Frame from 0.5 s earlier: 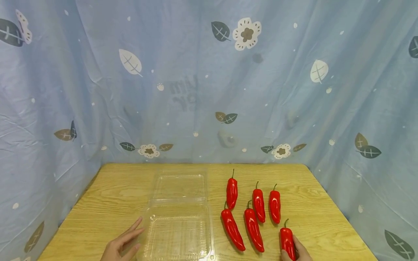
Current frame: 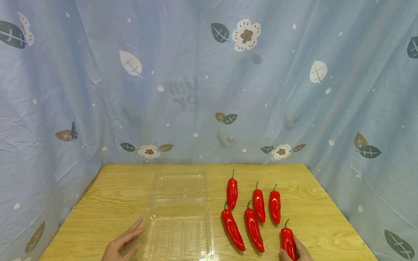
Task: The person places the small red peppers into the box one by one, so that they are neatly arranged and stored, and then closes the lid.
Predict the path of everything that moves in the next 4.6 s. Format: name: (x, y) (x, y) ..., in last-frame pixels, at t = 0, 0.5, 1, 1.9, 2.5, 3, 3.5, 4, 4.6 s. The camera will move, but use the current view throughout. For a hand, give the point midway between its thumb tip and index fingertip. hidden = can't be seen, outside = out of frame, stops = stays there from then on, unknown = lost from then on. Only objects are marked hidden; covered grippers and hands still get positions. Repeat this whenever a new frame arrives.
red chili pepper: (288, 243) (289, 241) (284, 236) (264, 223) (234, 218) (216, 216) (200, 219) (188, 221) (177, 229)
right hand: (289, 245) (294, 242) (287, 237) (265, 222) (234, 218) (214, 216) (198, 219) (186, 222) (175, 230)

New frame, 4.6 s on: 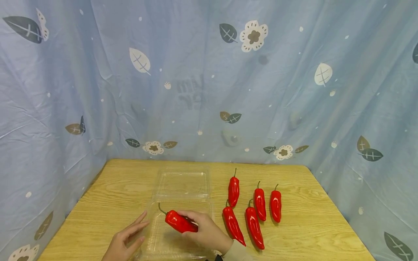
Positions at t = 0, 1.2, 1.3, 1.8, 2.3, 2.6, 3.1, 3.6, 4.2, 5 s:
red chili pepper: (181, 223) (177, 242) (177, 242) stops
right hand: (178, 224) (173, 245) (173, 245) (173, 245) (172, 238) (174, 230) (177, 223) (190, 218) (213, 207) (253, 199)

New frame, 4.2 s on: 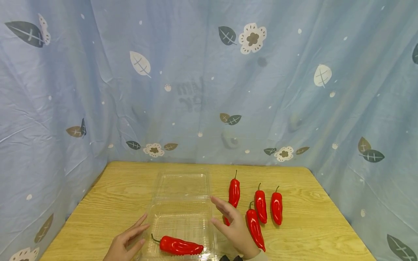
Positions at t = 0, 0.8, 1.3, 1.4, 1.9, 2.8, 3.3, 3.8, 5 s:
right hand: (213, 209) (253, 200) (272, 198) (274, 198) (282, 199) (282, 203) (281, 203) (279, 203) (283, 207)

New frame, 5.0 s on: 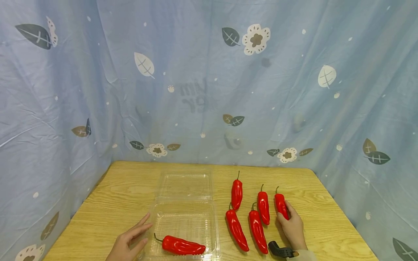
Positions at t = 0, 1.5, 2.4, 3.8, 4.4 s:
red chili pepper: (281, 207) (284, 207) (280, 207) (248, 202) (229, 200)
right hand: (286, 208) (288, 208) (283, 208) (252, 204) (232, 201)

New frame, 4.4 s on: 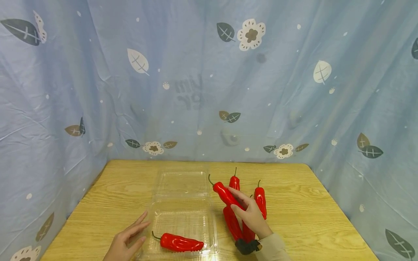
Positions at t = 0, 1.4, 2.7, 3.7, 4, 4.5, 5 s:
red chili pepper: (227, 196) (192, 209) (185, 224) (183, 231) stops
right hand: (230, 197) (193, 210) (185, 225) (183, 230) (184, 221) (193, 210) (219, 197)

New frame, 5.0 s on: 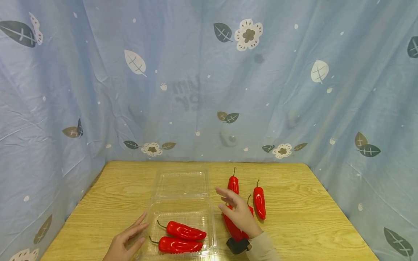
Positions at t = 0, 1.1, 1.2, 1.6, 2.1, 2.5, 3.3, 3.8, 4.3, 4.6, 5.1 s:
right hand: (218, 198) (265, 190) (267, 190) (268, 193) (266, 196) (264, 197) (261, 198) (261, 198) (265, 198) stops

